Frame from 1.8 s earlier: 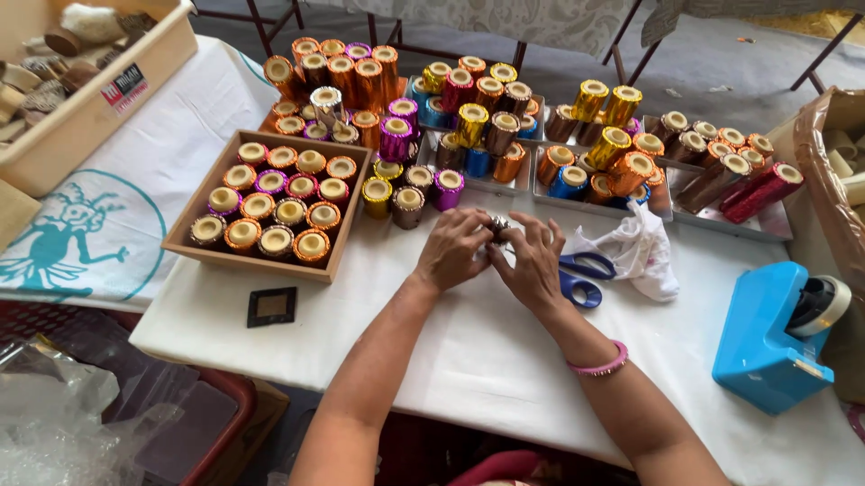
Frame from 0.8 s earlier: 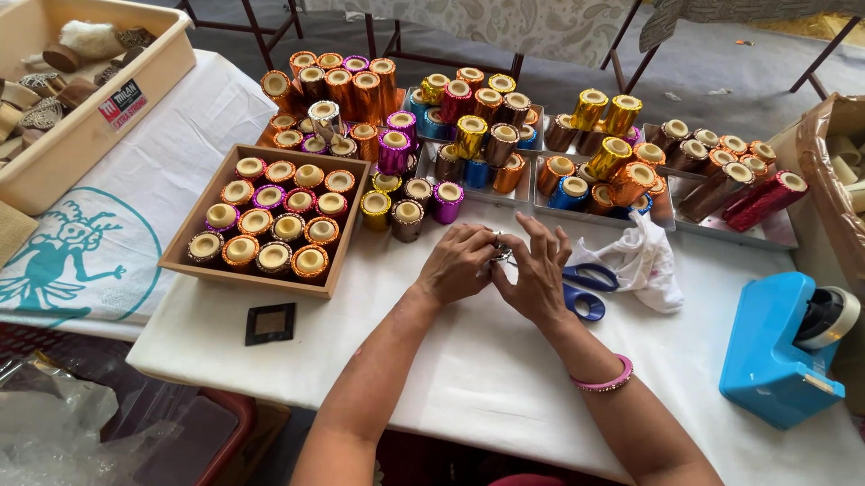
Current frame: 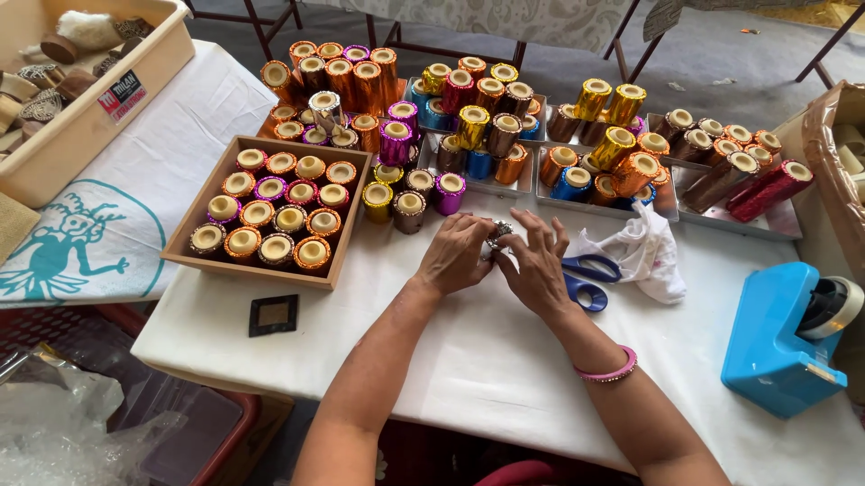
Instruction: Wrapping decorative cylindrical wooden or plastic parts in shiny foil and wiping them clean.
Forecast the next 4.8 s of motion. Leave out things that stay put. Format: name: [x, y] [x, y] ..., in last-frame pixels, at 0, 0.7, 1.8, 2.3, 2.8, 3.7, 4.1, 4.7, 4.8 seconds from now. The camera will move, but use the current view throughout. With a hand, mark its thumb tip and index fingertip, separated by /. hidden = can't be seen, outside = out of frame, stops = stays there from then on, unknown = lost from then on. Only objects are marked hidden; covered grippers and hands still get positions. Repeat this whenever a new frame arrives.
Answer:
small round wooden cap: hidden hidden hidden hidden hidden hidden [518, 218] [508, 232] [508, 232]
right hand: [497, 258]/[503, 242] [493, 254]/[503, 233] outside outside outside outside [520, 235]/[521, 201] [506, 245]/[506, 216] [508, 247]/[507, 217]

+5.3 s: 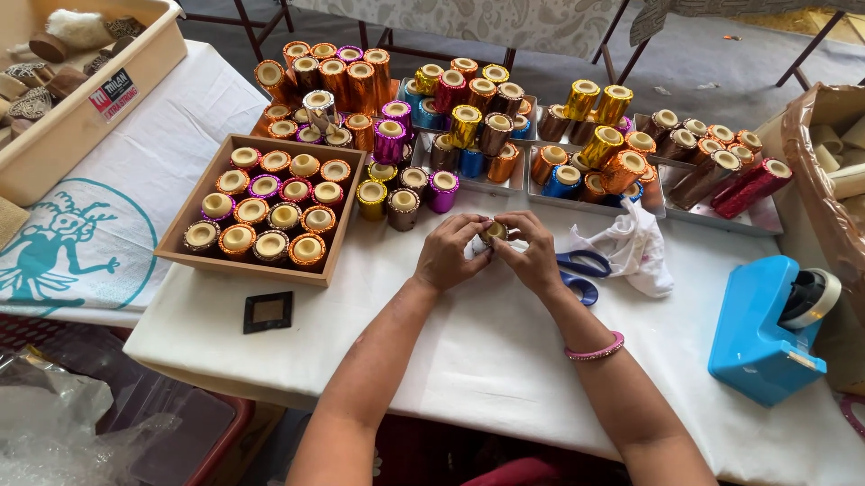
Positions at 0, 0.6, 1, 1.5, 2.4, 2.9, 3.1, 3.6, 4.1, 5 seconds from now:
silver foil-wrapped cylinder: [491, 236] [490, 237] [492, 236] [490, 235] [497, 236] [468, 211] [409, 169] [262, 145] [240, 148] hidden
small round wooden cap: [495, 231] [495, 232] [495, 232] [495, 231] [497, 232] [468, 210] [407, 168] [262, 138] [239, 142] hidden
left hand: [489, 251]/[487, 224] [492, 251]/[490, 227] [492, 250]/[489, 237] [491, 248]/[486, 235] [497, 254]/[486, 194] [481, 229]/[460, 184] [431, 178]/[398, 151] [284, 157]/[250, 137] [260, 162]/[230, 140] [298, 129]/[236, 94]
right hand: [495, 240]/[496, 219] [501, 235]/[498, 218] [498, 237]/[494, 222] [499, 234]/[495, 218] [492, 250]/[507, 208] [509, 236]/[518, 205] [505, 236]/[506, 216] [496, 245]/[499, 238] stops

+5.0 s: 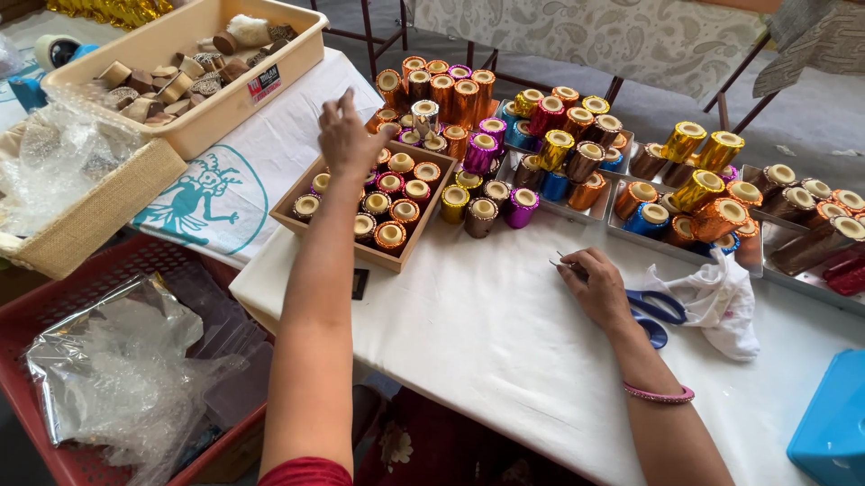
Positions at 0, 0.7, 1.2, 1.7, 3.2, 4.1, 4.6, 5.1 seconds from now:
plain hollow wooden cylinder: hidden hidden hidden outside [561, 227] [575, 243] [584, 249] [594, 255]
white cloth: [716, 302] [716, 302] [716, 302] [716, 302] [678, 250] [687, 221] [571, 250] [599, 282]
left hand: [396, 129]/[352, 92] [574, 246]/[567, 241] [585, 267]/[576, 258] [584, 271]/[577, 262] [573, 227]/[565, 222] [564, 225]/[573, 232] [561, 238]/[573, 255] [583, 274]/[591, 247]
right hand: [560, 269]/[563, 262] [597, 270]/[601, 269] outside outside [652, 282]/[658, 269] [668, 246]/[690, 238] [560, 282]/[563, 251] [620, 248]/[609, 247]

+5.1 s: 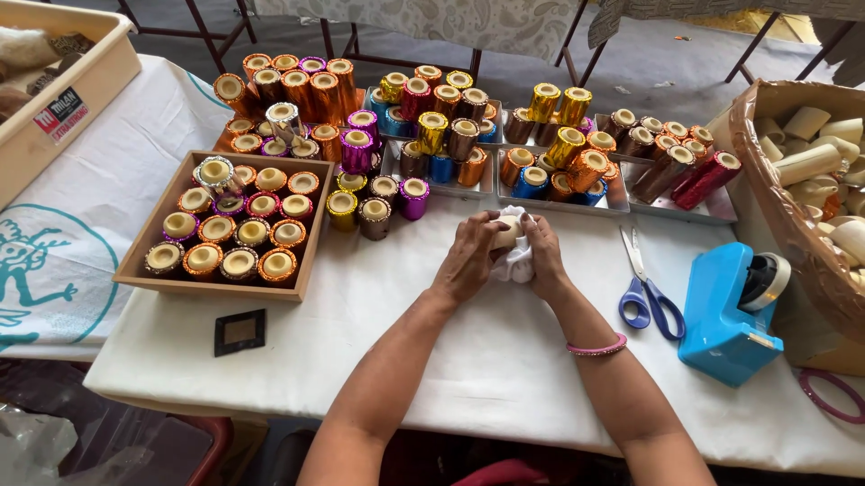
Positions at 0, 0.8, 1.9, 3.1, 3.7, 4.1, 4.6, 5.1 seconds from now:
plain hollow wooden cylinder: [506, 229] hidden [503, 238] [479, 243] [487, 249] [491, 233] [470, 241] [499, 243]
white cloth: [516, 254] [486, 236] [515, 262] [499, 253] [506, 256] [505, 259] [501, 230] [511, 267]
left hand: [501, 251]/[501, 224] [472, 218]/[481, 228] [500, 246]/[492, 222] [473, 217]/[469, 224] [481, 227]/[478, 229] [504, 247]/[489, 227] [457, 211]/[462, 226] [507, 251]/[493, 228]
right hand: [527, 217]/[517, 218] [496, 253]/[485, 236] [518, 242]/[511, 222] [495, 259]/[486, 242] [505, 251]/[504, 228] [505, 251]/[499, 228] [505, 245]/[497, 230] [508, 244]/[504, 227]

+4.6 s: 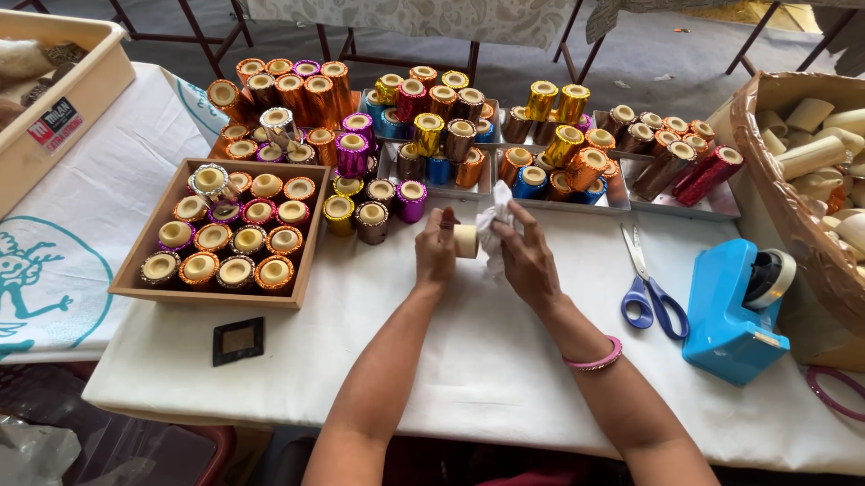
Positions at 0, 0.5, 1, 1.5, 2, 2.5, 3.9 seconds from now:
plain hollow wooden cylinder: [464, 242] [493, 243] hidden hidden hidden [502, 233] [510, 231]
white cloth: [493, 229] [504, 266] [496, 241] [502, 248] [481, 230] [507, 267] [512, 272]
left hand: [450, 211]/[456, 226] [501, 251]/[485, 228] [490, 257]/[487, 211] [494, 251]/[487, 221] [463, 219]/[475, 226] [508, 248]/[498, 230] [517, 232]/[500, 218]
right hand: [499, 244]/[490, 230] [502, 244]/[497, 227] [505, 247]/[492, 243] [514, 241]/[504, 236] [476, 258]/[476, 240] [522, 222]/[495, 223] [525, 218]/[510, 213]

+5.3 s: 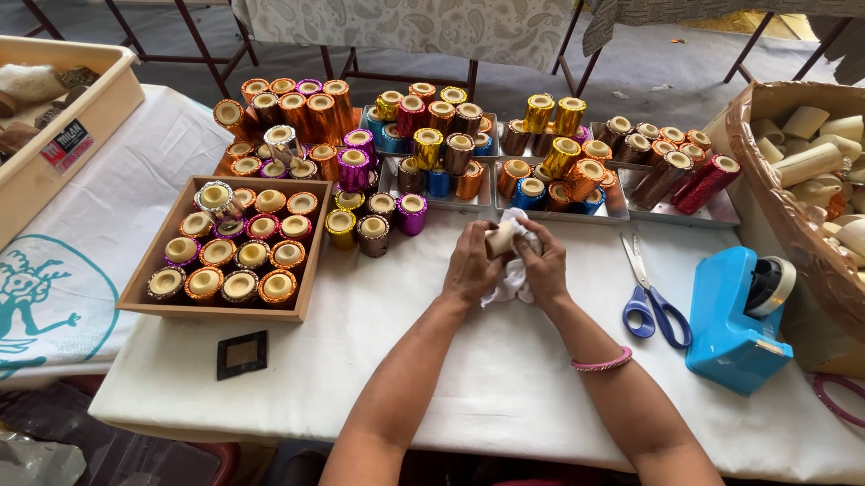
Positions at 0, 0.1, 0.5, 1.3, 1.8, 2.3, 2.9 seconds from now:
white cloth: [511, 270] [506, 256] [505, 248] [505, 268] [518, 281] [498, 272] [496, 278]
left hand: [509, 256]/[493, 226] [501, 257]/[488, 230] [500, 260]/[498, 228] [502, 258]/[486, 225] [520, 266]/[508, 231] [493, 236]/[488, 228] [493, 231]/[496, 221]
right hand: [515, 237]/[513, 222] [503, 250]/[502, 233] [505, 238]/[510, 216] [519, 250]/[515, 245] [532, 227]/[515, 226] [501, 254]/[496, 237] [502, 246]/[502, 232]

